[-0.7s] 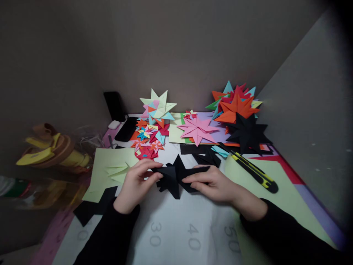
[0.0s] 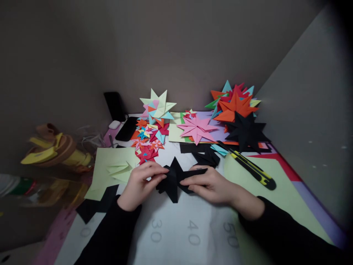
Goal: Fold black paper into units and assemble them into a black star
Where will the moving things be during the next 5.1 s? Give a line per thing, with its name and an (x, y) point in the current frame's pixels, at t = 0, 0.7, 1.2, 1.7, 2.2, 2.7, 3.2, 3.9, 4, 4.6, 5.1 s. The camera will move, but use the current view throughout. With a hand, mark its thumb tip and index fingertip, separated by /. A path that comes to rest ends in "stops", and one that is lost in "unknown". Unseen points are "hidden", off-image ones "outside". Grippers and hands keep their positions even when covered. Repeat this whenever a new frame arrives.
partly assembled black paper star: (179, 177) (176, 180) (177, 180) (177, 179) (178, 184) (178, 181) (177, 177) (171, 171) (170, 172) (172, 185) (174, 180)
folded black paper unit: (170, 183) (169, 191) (168, 187) (169, 188) (171, 196) (169, 192) (166, 189) (164, 185) (160, 186) (156, 198) (159, 192)
left hand: (164, 175)/(169, 172) (163, 182)/(163, 189) (158, 180)/(163, 177) (162, 181)/(169, 177) (167, 186)/(171, 185) (164, 179)/(161, 179) (157, 166)/(154, 159) (172, 174)/(163, 160) (169, 175)/(161, 160) (168, 186)/(164, 165) (166, 178)/(163, 160)
right hand: (189, 186)/(180, 185) (189, 189)/(179, 190) (189, 189)/(180, 189) (188, 189)/(179, 189) (188, 193)/(179, 193) (189, 189)/(180, 189) (189, 182)/(182, 183) (188, 184)/(176, 173) (200, 192)/(179, 177) (222, 196)/(178, 187) (192, 183)/(176, 182)

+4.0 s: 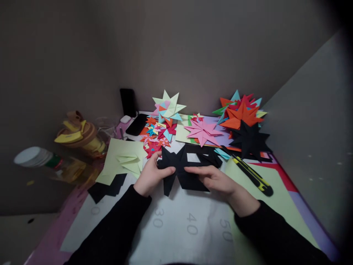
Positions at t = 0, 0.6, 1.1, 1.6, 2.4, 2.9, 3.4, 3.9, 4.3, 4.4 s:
partly assembled black paper star: (178, 166) (179, 176) (180, 173) (181, 168) (230, 135) (230, 137) (202, 152) (183, 158) stops
folded black paper unit: (168, 177) (164, 186) (166, 182) (167, 177) hidden hidden hidden hidden hidden hidden
folded black paper unit: (210, 159) (210, 159) (210, 159) (210, 159) (210, 159) (185, 165) (175, 189) (173, 197) (174, 199) (170, 204)
folded black paper unit: hidden hidden hidden hidden (214, 165) (198, 158) (190, 194) stops
left hand: (177, 168)/(169, 155) (175, 177)/(172, 159) (174, 170)/(171, 155) (175, 169)/(171, 156) (195, 171)/(192, 170) (182, 165)/(178, 158) (165, 168)/(159, 163) (164, 182)/(165, 180) (166, 188)/(165, 185) (166, 182)/(165, 181)
right hand: (204, 184)/(184, 171) (224, 187)/(184, 180) (197, 177)/(181, 176) (199, 170)/(183, 170) (256, 139)/(235, 136) (248, 142)/(233, 139) (220, 156)/(206, 154) (195, 160)/(184, 160) stops

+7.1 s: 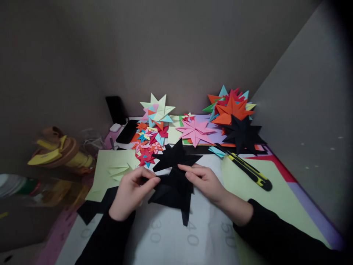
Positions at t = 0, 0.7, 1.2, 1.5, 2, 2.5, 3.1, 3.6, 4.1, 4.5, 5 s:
partly assembled black paper star: (177, 162) (177, 170) (175, 174) (176, 174) (178, 176) (181, 169) (178, 177) (177, 179) (173, 183) (173, 173) (173, 174)
folded black paper unit: (168, 192) (159, 183) (160, 182) (159, 181) (161, 181) (164, 175) (167, 184) (166, 193) (161, 193) (164, 184) (163, 183)
left hand: (158, 178)/(154, 181) (148, 171)/(149, 167) (150, 171)/(150, 165) (148, 167)/(145, 161) (148, 169)/(149, 164) (147, 171)/(146, 162) (155, 177)/(155, 168) (156, 172)/(153, 170) (157, 171)/(154, 170) (156, 172)/(151, 168) (160, 173)/(156, 178)
right hand: (185, 173)/(178, 166) (188, 177)/(181, 178) (187, 181)/(179, 180) (188, 182)/(180, 180) (192, 183)/(182, 181) (196, 178)/(185, 174) (193, 185)/(181, 182) (189, 185)/(180, 183) (183, 196)/(171, 186) (184, 183)/(173, 174) (184, 186)/(173, 177)

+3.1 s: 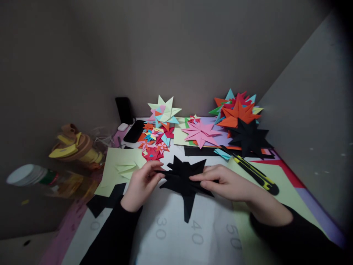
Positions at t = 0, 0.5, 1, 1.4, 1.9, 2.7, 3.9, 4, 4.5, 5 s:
partly assembled black paper star: (185, 175) (183, 177) (179, 181) (179, 172) (180, 173) (180, 173) (179, 185) stops
folded black paper unit: (174, 182) (173, 190) (167, 191) (170, 182) (170, 181) (171, 183) (170, 199) stops
left hand: (162, 175)/(162, 166) (163, 170)/(160, 168) (164, 169)/(161, 168) (163, 169)/(159, 166) (167, 171)/(163, 176) (167, 170)/(164, 168) (174, 177)/(167, 171) (174, 178)/(167, 171) (173, 176)/(166, 162) (172, 177)/(164, 164)
right hand: (200, 183)/(188, 181) (196, 183)/(186, 182) (189, 194)/(177, 184) (191, 182)/(179, 172) (191, 184)/(179, 175) (191, 183)/(179, 176) (191, 192)/(179, 187) (191, 192)/(179, 187) (191, 192)/(178, 184) (205, 180)/(183, 172)

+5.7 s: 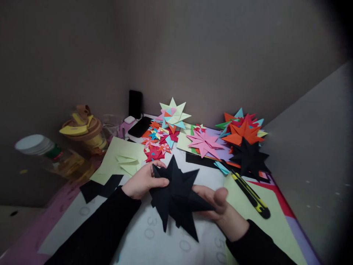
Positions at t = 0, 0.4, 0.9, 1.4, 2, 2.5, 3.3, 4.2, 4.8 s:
partly assembled black paper star: (176, 194) (179, 199) (182, 196) (181, 195) (183, 194) (184, 192) (185, 195) (187, 198) (186, 195)
left hand: (170, 181)/(166, 169) (176, 191)/(173, 179) (177, 190)/(175, 162) (170, 181)/(177, 181) (171, 184)/(172, 186) (167, 188)/(172, 183) (170, 193)/(170, 177) (173, 189)/(173, 182) (171, 176)/(170, 178)
right hand: (225, 191)/(179, 196) (183, 207)/(177, 195) (183, 201)/(177, 188) (183, 200)/(180, 190) (185, 199)/(180, 188) (186, 197)/(180, 185) (191, 202)/(181, 186) (191, 203)/(181, 186) (191, 200)/(181, 181)

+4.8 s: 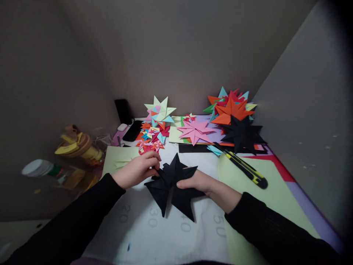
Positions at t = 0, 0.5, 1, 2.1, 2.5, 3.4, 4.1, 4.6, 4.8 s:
partly assembled black paper star: (174, 183) (175, 183) (175, 181) (175, 184) (175, 183) (177, 180) (177, 179) stops
left hand: (158, 170)/(158, 172) (165, 168)/(166, 170) (166, 169)/(165, 167) (166, 169)/(159, 170) (166, 163)/(161, 164) (168, 168)/(171, 165) (168, 166)/(163, 170) (168, 162)/(161, 161) (171, 163)/(163, 163)
right hand: (178, 186)/(170, 172) (176, 184)/(170, 167) (177, 181)/(171, 172) (178, 186)/(171, 173) (178, 185)/(171, 172) (179, 183)/(175, 177) (182, 184)/(179, 182) (183, 181)/(177, 175) (183, 181)/(175, 173)

